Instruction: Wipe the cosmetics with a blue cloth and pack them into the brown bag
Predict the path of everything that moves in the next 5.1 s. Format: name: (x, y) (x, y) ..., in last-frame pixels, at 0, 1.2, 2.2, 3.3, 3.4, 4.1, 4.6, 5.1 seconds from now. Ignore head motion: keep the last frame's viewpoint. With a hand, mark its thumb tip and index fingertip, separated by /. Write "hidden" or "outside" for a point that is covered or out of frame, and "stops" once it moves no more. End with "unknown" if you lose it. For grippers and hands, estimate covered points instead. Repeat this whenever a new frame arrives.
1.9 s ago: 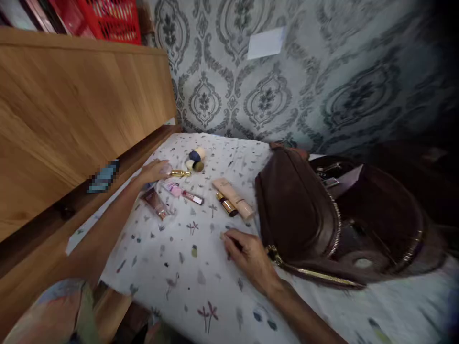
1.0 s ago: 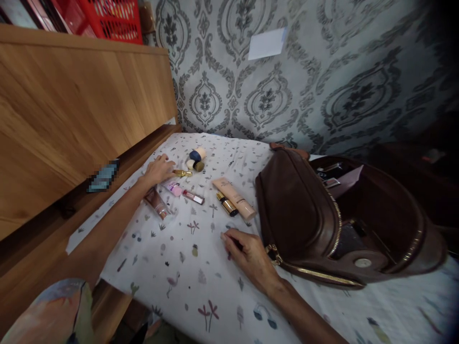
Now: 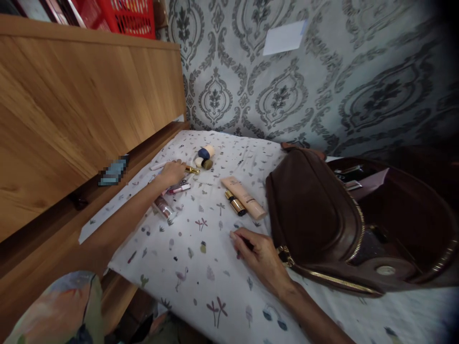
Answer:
blue cloth: hidden (170, 175) (172, 184) (187, 222) (187, 229) (218, 241) (206, 226) (216, 226)
round pink compact: hidden hidden (186, 174) (218, 206) (221, 213) (225, 221) (227, 226) (232, 227)
left hand: (186, 174)/(184, 169) (178, 165)/(175, 159) (187, 169)/(183, 167) (217, 212)/(212, 201) (218, 224)/(213, 212) (233, 229)/(232, 223) (219, 198)/(219, 202) (220, 240)/(227, 204)
right hand: (231, 233)/(239, 252) (232, 233)/(238, 250) (232, 234)/(239, 250) (233, 235)/(235, 248) (233, 234)/(233, 247) (230, 235)/(231, 238) (214, 239)/(220, 218) (217, 238)/(223, 216)

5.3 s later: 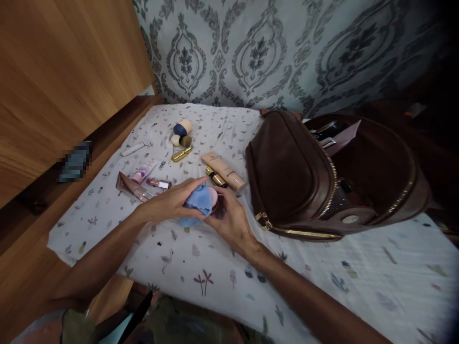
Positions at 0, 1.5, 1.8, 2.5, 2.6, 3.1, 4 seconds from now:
round pink compact: (215, 201) hidden (217, 190) (219, 194) (218, 194) (217, 204) (217, 198)
left hand: (205, 216)/(210, 178) (202, 193)/(208, 173) (205, 198)/(208, 167) (219, 224)/(221, 182) (220, 224)/(223, 186) (218, 227)/(221, 188) (215, 225)/(216, 180)

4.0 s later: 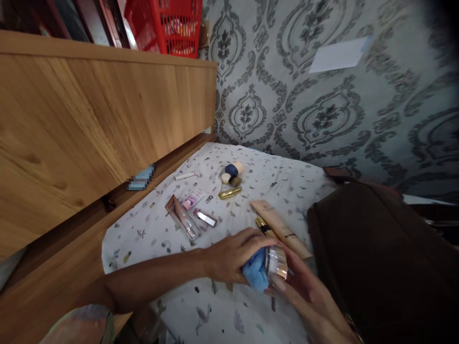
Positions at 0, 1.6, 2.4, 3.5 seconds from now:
blue cloth: (256, 269) (260, 265) (278, 275) (300, 260)
round pink compact: (276, 264) (283, 269) (303, 263) (320, 254)
left hand: (272, 301)/(279, 242) (275, 287)/(280, 241) (302, 262)/(287, 236) (314, 260)/(324, 231)
right hand: (273, 270)/(268, 238) (295, 275)/(269, 246) (309, 296)/(291, 238) (349, 273)/(302, 227)

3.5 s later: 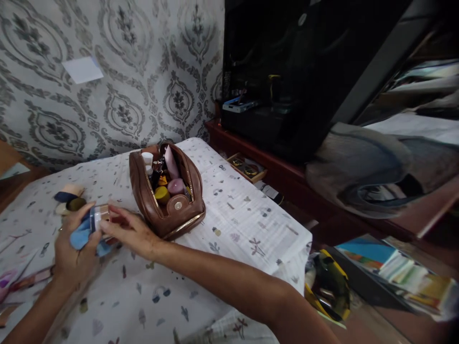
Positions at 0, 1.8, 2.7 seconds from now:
blue cloth: (87, 235) hidden (133, 207)

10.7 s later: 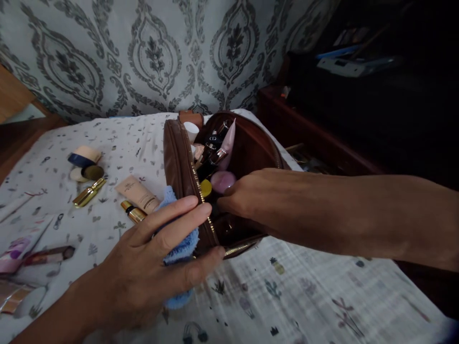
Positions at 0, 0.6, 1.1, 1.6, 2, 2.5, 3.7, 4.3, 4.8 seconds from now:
blue cloth: (177, 244) (176, 258) (177, 257) (176, 256) (176, 257) (177, 256) (177, 253) stops
left hand: (181, 256)/(220, 249) (190, 271)/(223, 257) (184, 265)/(218, 252) (189, 265)/(217, 252) (188, 265)/(219, 251) (188, 268)/(220, 254) (188, 264)/(220, 257) (188, 265)/(220, 256) (189, 267)/(221, 259)

